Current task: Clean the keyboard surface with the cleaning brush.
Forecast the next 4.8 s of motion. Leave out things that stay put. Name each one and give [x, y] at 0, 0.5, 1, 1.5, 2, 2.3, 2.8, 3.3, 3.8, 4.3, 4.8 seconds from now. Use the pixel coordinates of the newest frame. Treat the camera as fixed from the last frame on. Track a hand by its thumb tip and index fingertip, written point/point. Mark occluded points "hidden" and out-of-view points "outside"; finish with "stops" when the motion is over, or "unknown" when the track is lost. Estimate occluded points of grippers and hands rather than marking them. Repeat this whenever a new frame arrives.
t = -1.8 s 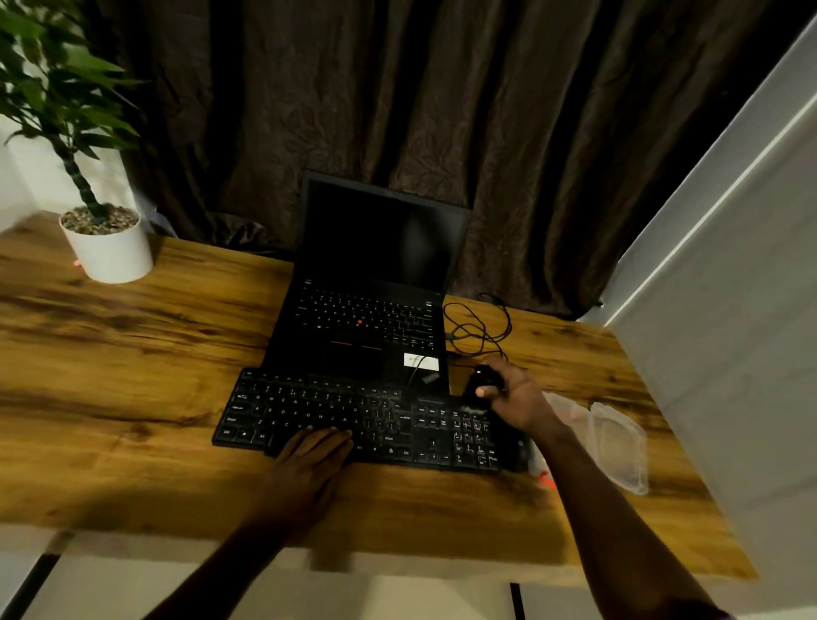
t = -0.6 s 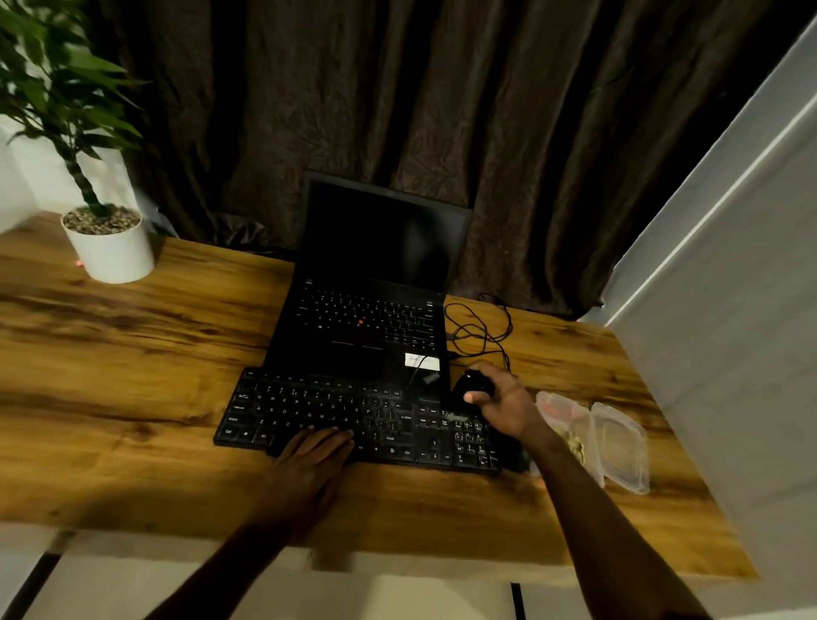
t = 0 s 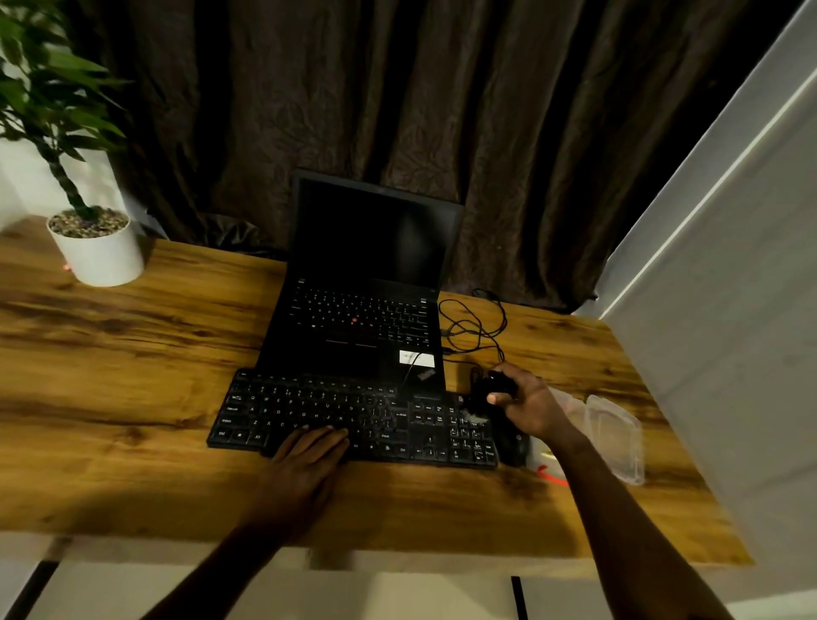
black cleaning brush: [492, 391] [479, 394] [474, 395] [477, 395] [476, 397] [493, 403] [485, 408] [492, 408] [498, 410] [504, 419] [501, 423]
right hand: [495, 401]/[490, 381] [483, 403]/[476, 377] [477, 405]/[470, 380] [481, 402]/[477, 380] [477, 403]/[473, 382] [496, 413]/[487, 384] [488, 415]/[477, 389] [497, 417]/[484, 386] [504, 420]/[490, 389] [510, 427]/[500, 403] [504, 429]/[497, 405]

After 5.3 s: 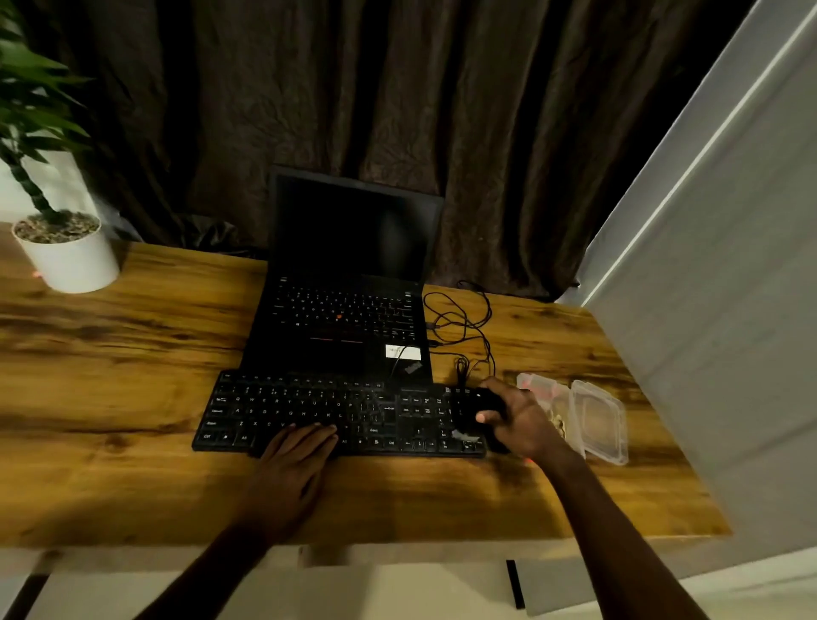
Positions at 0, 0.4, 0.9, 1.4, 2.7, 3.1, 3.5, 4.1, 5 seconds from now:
black cleaning brush: [479, 412] [451, 410] [467, 416] [458, 417] [471, 407] [467, 404] [468, 409] [462, 400] [443, 413]
left hand: [324, 465]/[334, 440] [324, 463]/[332, 440] [323, 461]/[333, 441] [324, 459]/[332, 441] [321, 474]/[335, 444] [323, 472]/[334, 442] [325, 473]/[333, 442] [322, 471]/[333, 440] [252, 433]/[242, 404]
right hand: [480, 417]/[475, 397] [451, 415]/[447, 393] [468, 423]/[462, 397] [464, 426]/[459, 398] [476, 415]/[469, 388] [468, 410]/[463, 385] [466, 408]/[462, 392] [463, 401]/[460, 378] [444, 423]/[436, 391]

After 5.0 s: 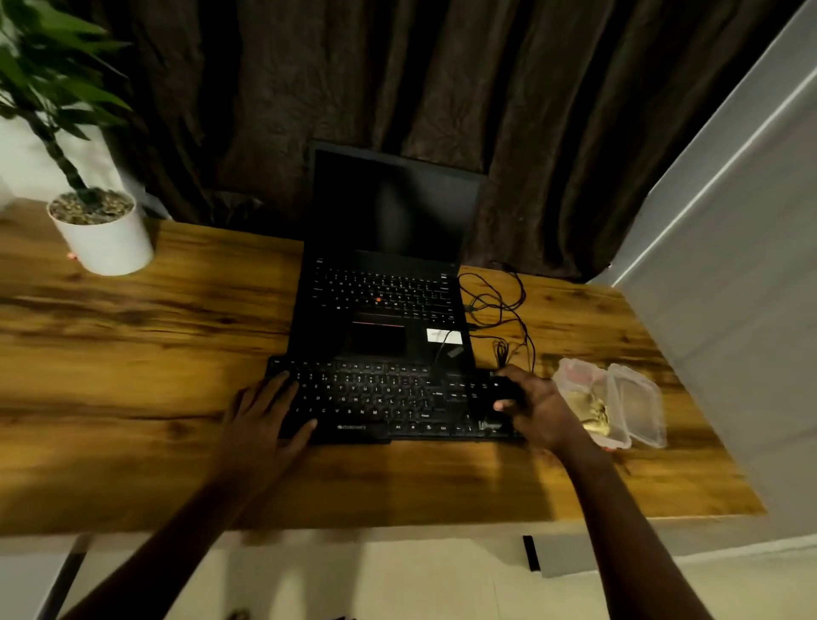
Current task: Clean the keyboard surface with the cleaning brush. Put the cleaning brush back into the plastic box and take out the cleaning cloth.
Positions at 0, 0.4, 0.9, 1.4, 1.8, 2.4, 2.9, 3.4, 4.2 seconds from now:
black cleaning brush: [497, 400] [438, 396] [363, 389] [315, 378] [338, 369] [312, 377] [320, 380] [421, 383] [508, 401]
left hand: [312, 420]/[295, 390] [300, 425]/[289, 395] [297, 426]/[288, 397] [297, 428]/[289, 398] [297, 428]/[287, 392] [304, 433]/[281, 368] [297, 423]/[282, 365] [307, 425]/[307, 370] [489, 393]/[484, 393]
right hand: [498, 410]/[490, 378] [442, 403]/[435, 376] [370, 402]/[368, 374] [319, 382]/[320, 362] [343, 375]/[335, 347] [318, 378]/[313, 355] [320, 382]/[319, 364] [420, 386]/[419, 364] [523, 408]/[520, 402]

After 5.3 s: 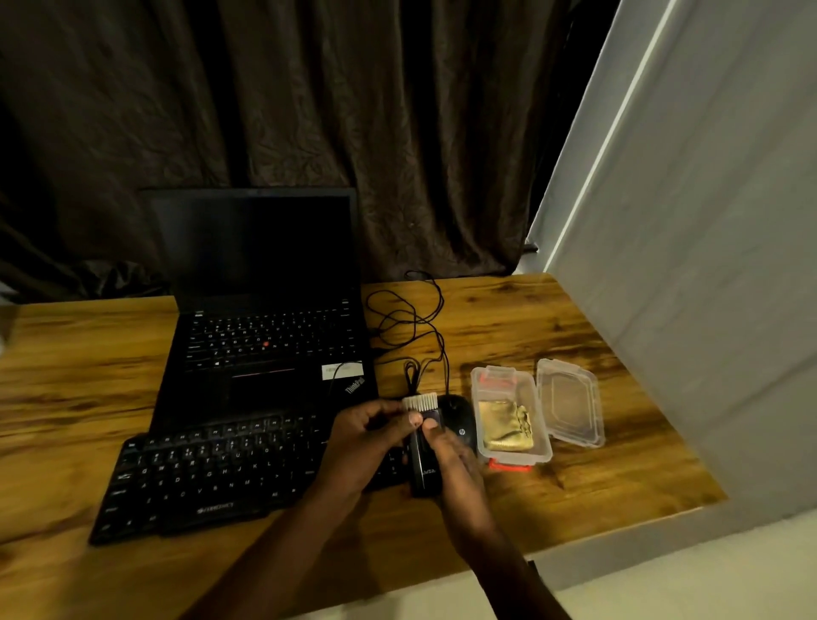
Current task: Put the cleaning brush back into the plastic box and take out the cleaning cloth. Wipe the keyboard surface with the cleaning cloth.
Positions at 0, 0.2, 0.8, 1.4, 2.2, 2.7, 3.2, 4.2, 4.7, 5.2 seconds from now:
black cleaning brush: [425, 447] [423, 449] [422, 474] [454, 489] [470, 487] [484, 489] stops
yellow cleaning cloth: [506, 424] [506, 424] [506, 424] [506, 424] [506, 424] [499, 425] [503, 426] [355, 433] [229, 462] [184, 431]
left hand: [416, 418]/[413, 411] [412, 418]/[412, 413] [410, 433]/[412, 428] [424, 464]/[429, 455] [445, 481]/[451, 471] [470, 464]/[478, 430] [490, 487]/[505, 440] [332, 428]/[342, 419] [204, 436]/[215, 427] [103, 507]/[100, 397]
right hand: [431, 421]/[414, 413] [422, 425]/[418, 417] [417, 456]/[421, 439] [440, 500]/[464, 478] [481, 514]/[463, 470] [508, 413]/[507, 389] [502, 423]/[499, 398] [358, 414]/[357, 413] [234, 432]/[212, 440] [185, 447]/[170, 413]

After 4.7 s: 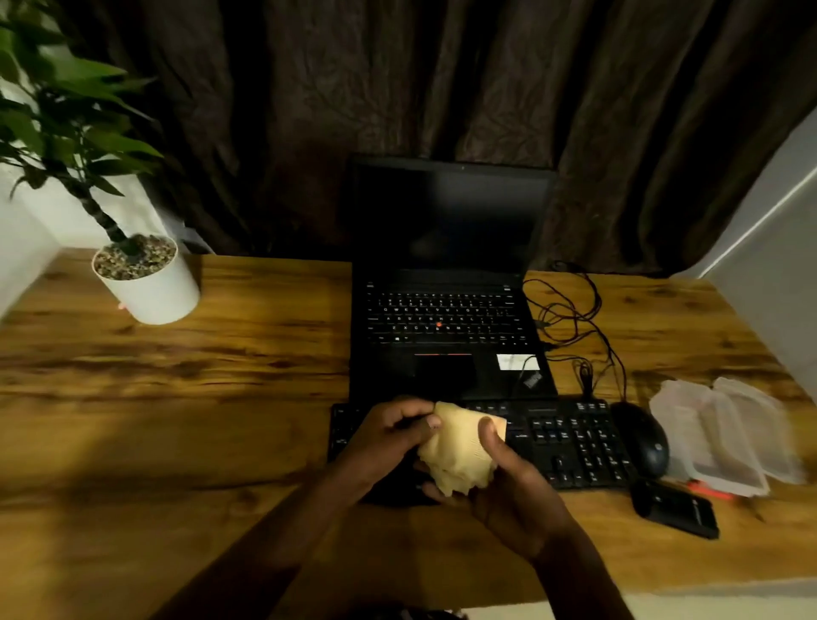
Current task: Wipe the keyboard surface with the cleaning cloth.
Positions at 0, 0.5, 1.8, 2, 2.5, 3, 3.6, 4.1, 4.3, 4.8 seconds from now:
yellow cleaning cloth: [460, 447] [390, 405] [378, 419] [347, 429] [402, 421] [445, 417] [444, 417] [477, 416] [527, 415] [524, 426]
left hand: [439, 419]/[443, 411] [350, 472]/[331, 365] [340, 516]/[332, 385] [346, 484]/[336, 388] [347, 507]/[345, 409] [348, 509]/[346, 400] [346, 515]/[346, 407] stops
right hand: [482, 423]/[443, 424] [403, 424]/[388, 389] [394, 446]/[378, 407] [361, 450]/[345, 415] [418, 453]/[400, 410] [457, 453]/[443, 411] [456, 451]/[443, 410] [487, 449]/[479, 410] [539, 446]/[534, 411] [528, 462]/[527, 423]

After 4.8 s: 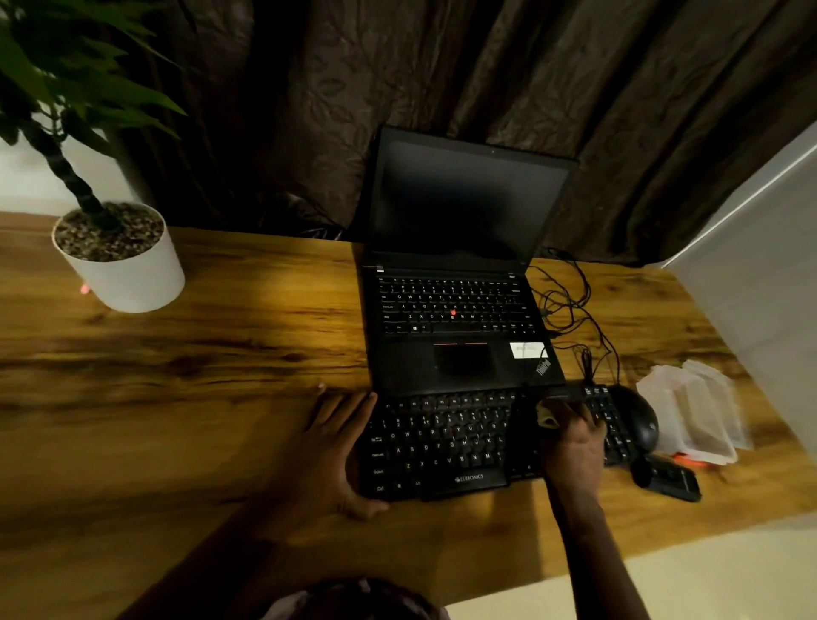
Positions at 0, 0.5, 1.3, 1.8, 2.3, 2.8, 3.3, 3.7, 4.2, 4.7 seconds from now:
yellow cleaning cloth: [546, 414] [556, 419] [521, 419] [491, 423] [462, 431] [408, 433] [398, 452] [387, 458] [417, 449] [456, 443]
left hand: [393, 514]/[370, 407] [395, 508]/[370, 405] [391, 513]/[372, 405] [396, 513]/[373, 403] [390, 521]/[371, 404] [389, 512]/[368, 402] [389, 506]/[366, 383] stops
right hand: [548, 446]/[546, 410] [553, 445]/[553, 409] [525, 445]/[517, 409] [499, 446]/[486, 418] [461, 445]/[458, 419] [406, 442]/[405, 424] [403, 469]/[396, 441] [392, 475]/[383, 446] [436, 483]/[411, 441] [471, 474]/[448, 434]

